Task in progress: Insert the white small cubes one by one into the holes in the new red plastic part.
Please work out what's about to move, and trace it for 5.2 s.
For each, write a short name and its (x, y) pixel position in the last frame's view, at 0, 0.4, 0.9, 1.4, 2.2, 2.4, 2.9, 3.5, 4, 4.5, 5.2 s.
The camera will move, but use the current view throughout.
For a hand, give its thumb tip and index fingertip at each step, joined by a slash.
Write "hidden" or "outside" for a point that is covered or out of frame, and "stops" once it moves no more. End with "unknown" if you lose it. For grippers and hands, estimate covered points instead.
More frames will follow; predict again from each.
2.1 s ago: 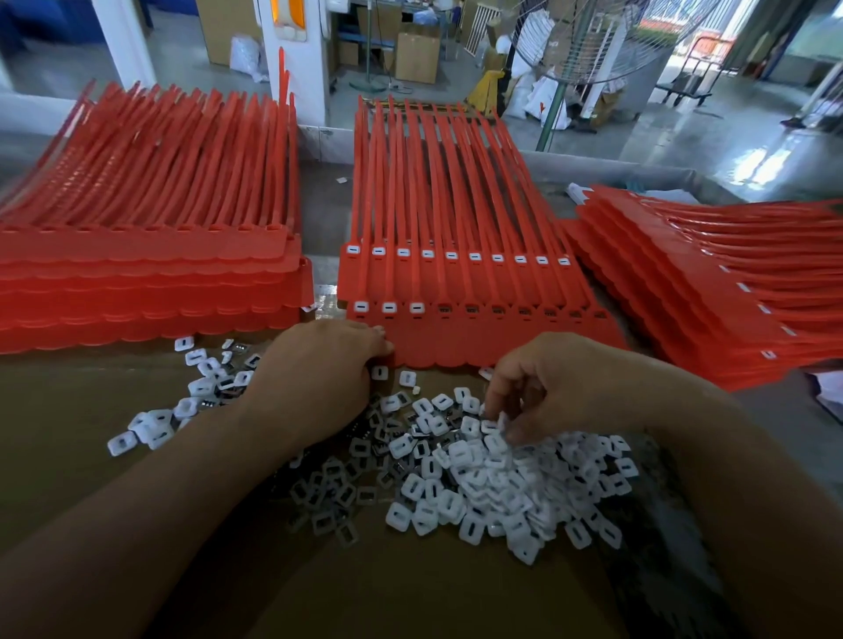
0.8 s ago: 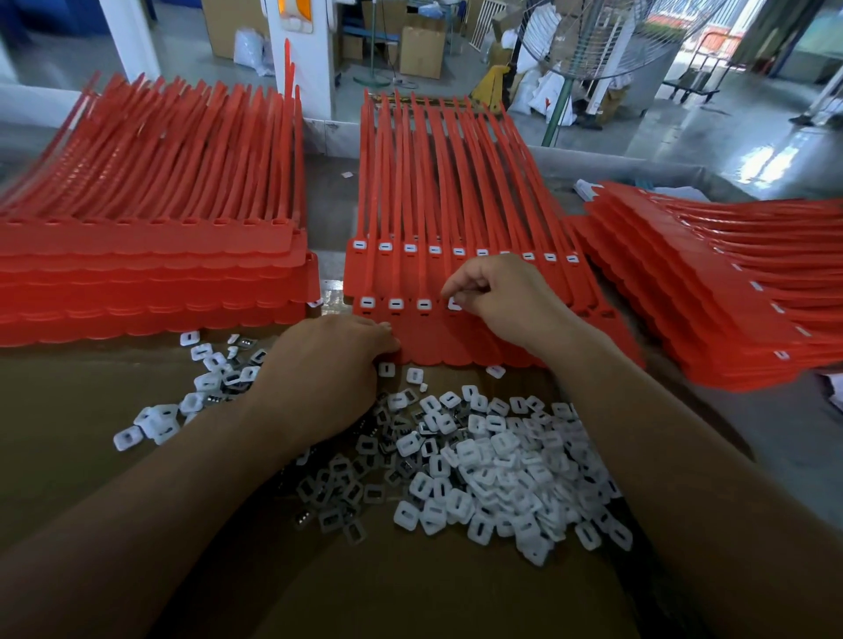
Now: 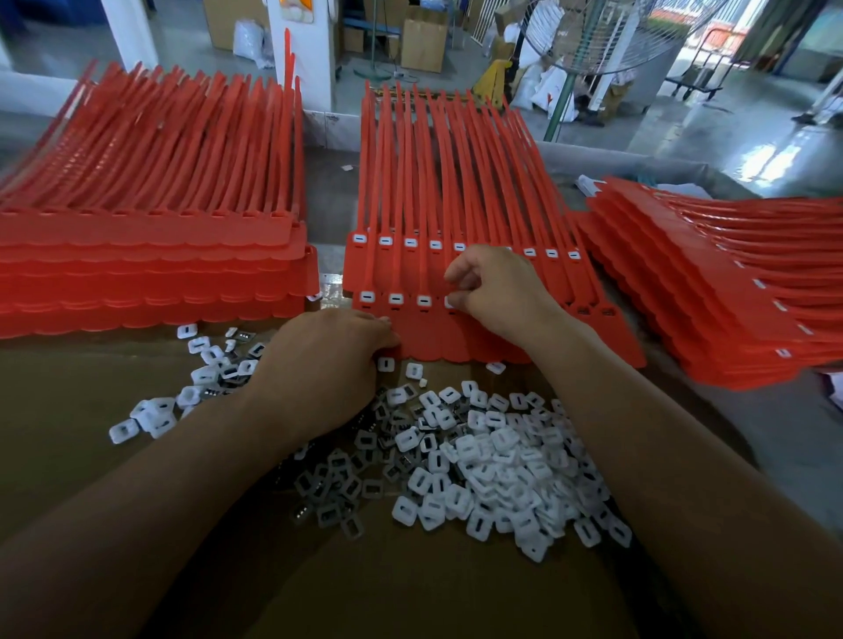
small white slotted insert: hidden hidden hidden hidden hidden hidden (502, 366) (502, 299) (479, 301) stops
left hand: (376, 336)/(412, 322) (373, 336)/(409, 322) (377, 333)/(413, 318) (377, 333)/(419, 313) stops
right hand: (445, 296)/(438, 278) (436, 302)/(451, 277) (440, 298)/(448, 297) (452, 321)/(446, 304) (475, 425)/(478, 415) (475, 430)/(478, 420) (489, 345)/(499, 350) (497, 289)/(488, 282) (475, 291)/(467, 289) (469, 301)/(470, 289) (471, 298)/(476, 292)

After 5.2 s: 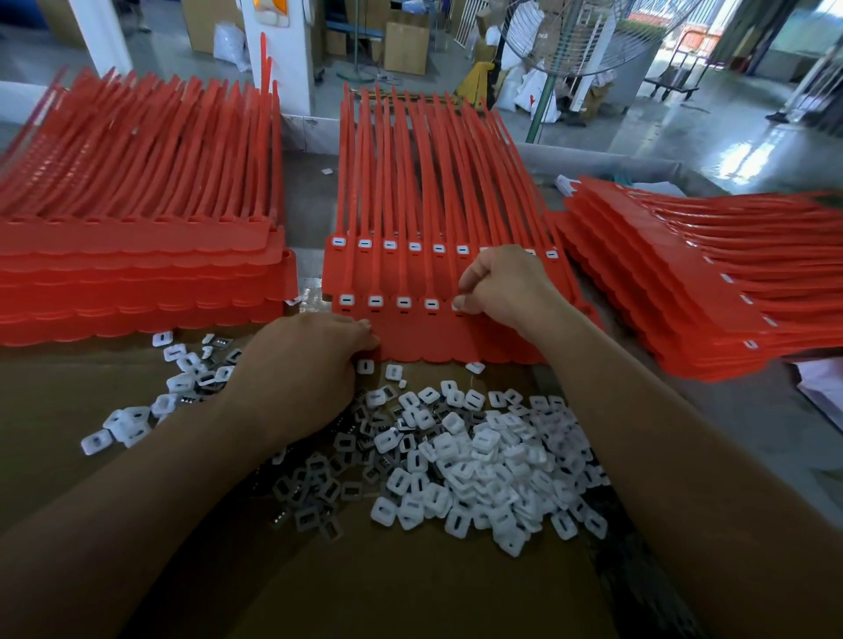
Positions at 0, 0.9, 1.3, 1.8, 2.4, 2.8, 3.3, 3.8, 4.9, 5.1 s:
small white slotted insert: hidden (498, 400) (492, 400) (501, 317) (486, 307) (483, 308) (481, 309) (483, 310) (492, 301) (492, 301)
right hand: (450, 301)/(455, 295) (481, 390)/(480, 380) (479, 408)/(481, 395) (499, 311)/(495, 310) (488, 294)/(484, 296) (481, 299)/(482, 294) (479, 303)/(483, 295) (479, 299)/(492, 293) (520, 418)/(502, 397) (518, 413)/(513, 396)

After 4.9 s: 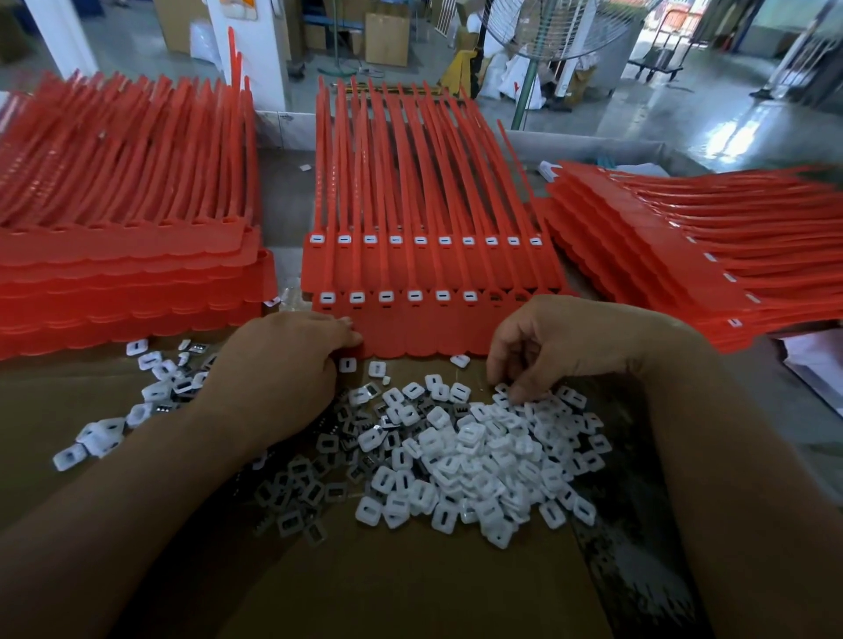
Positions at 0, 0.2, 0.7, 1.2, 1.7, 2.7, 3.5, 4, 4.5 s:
small white slotted insert: (502, 390) (507, 388) (502, 297) (517, 283) (495, 296) (494, 295) (500, 285) stops
small white slotted insert: hidden hidden hidden hidden hidden hidden (461, 384) (459, 385) (531, 267)
right hand: (504, 407)/(485, 388) (502, 403)/(495, 386) (494, 285)/(501, 286) (511, 277)/(511, 263) (490, 286)/(482, 284) (487, 289)/(494, 280) (449, 389)/(452, 380) (449, 393)/(455, 378) (527, 268)/(520, 257)

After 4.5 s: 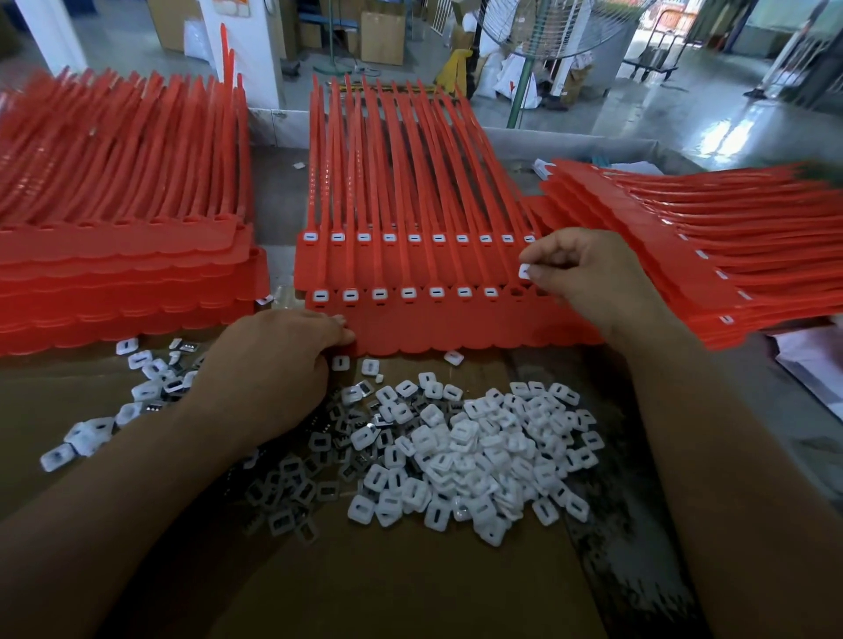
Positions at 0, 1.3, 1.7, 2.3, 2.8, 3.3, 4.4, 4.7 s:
small white slotted insert: (526, 271) (516, 294) (516, 293) (517, 288) stops
small white slotted insert: (433, 390) (433, 390) (433, 390) (433, 390) (434, 383) (460, 313) (539, 293) (538, 290)
right hand: (522, 272)/(514, 261) (508, 294)/(517, 274) (510, 284)/(518, 272) (422, 348)/(421, 349) (418, 379)/(421, 367) (445, 325)/(444, 316) (536, 292)/(535, 285) (532, 292)/(535, 283)

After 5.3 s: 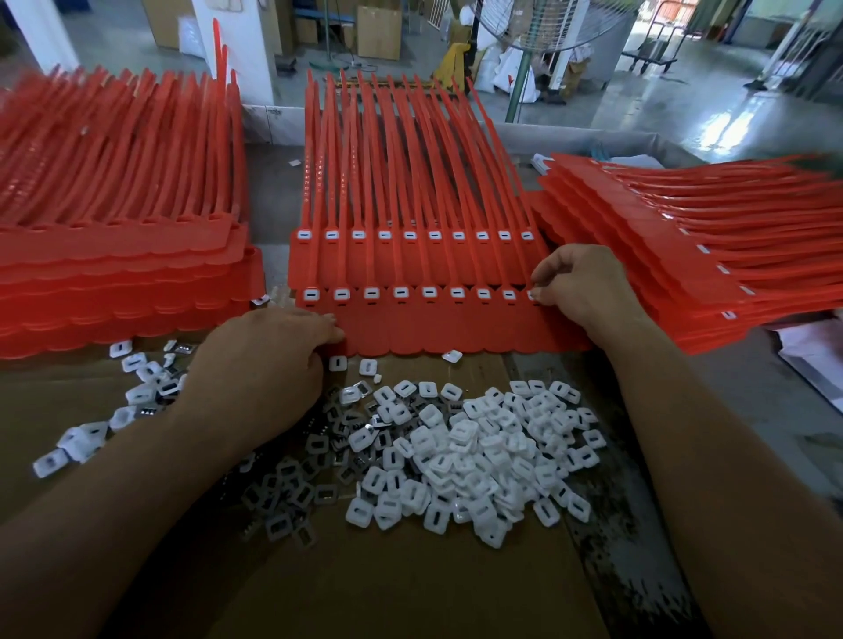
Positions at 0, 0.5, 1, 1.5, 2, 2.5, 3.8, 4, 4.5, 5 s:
small white slotted insert: (536, 386) (536, 386) (536, 386) (538, 372) (557, 284) (563, 296) (563, 284) stops
left hand: (312, 331)/(352, 309) (306, 341)/(346, 317) (309, 335)/(349, 314) (312, 334)/(351, 314) (312, 334)/(351, 315) (317, 331)/(354, 311) (316, 325)/(352, 305) (315, 323)/(354, 302) (314, 324)/(351, 303) (304, 303)/(306, 278)
right hand: (527, 296)/(530, 282) (528, 286)/(529, 275) (523, 376)/(519, 360) (532, 382)/(535, 369) (558, 275)/(547, 273) (567, 280)/(556, 284) (558, 280)/(556, 258) (561, 281)/(556, 257) (558, 270)/(557, 257) (553, 305)/(563, 278)

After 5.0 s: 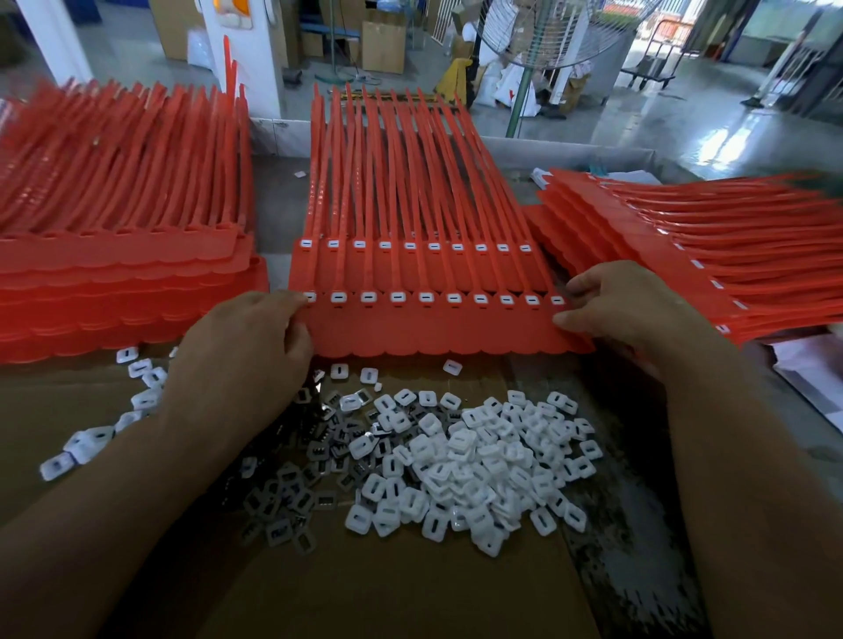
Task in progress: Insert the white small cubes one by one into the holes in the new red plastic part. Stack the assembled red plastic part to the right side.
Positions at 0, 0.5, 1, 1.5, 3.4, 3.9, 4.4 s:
small white slotted insert: (398, 298) (396, 306) (390, 273) (383, 226) (380, 255) stops
small white slotted insert: (425, 298) (424, 307) (420, 275) (413, 228) (406, 255) stops
small white slotted insert: (454, 298) (450, 308) (449, 276) (440, 230) (431, 255) stops
small white slotted insert: (481, 299) (477, 308) (478, 276) (468, 231) (454, 256) stops
small white slotted insert: (507, 300) (504, 308) (507, 275) (496, 233) (478, 256) stops
small white slotted insert: (532, 300) (530, 308) (539, 273) (526, 235) (500, 257) stops
small white slotted insert: (557, 300) (556, 305) (567, 270) (554, 236) (522, 258) stops
red plastic seal strip with white inserts: (435, 323) (433, 334) (435, 307) (425, 262) (412, 275) stops
red plastic seal strip with empty holes: (100, 249) (100, 249) (100, 249) (100, 249) hidden (4, 171) (203, 276)
left hand: (297, 319)/(301, 293) (322, 326)/(303, 266) (296, 320)/(306, 292) (284, 268)/(294, 238) unknown
right hand: (546, 323)/(556, 296) (543, 352)/(555, 311) (549, 316)/(555, 294) (536, 276)/(545, 257) (529, 287)/(529, 271) (526, 282)/(524, 264) (402, 279)/(398, 272)

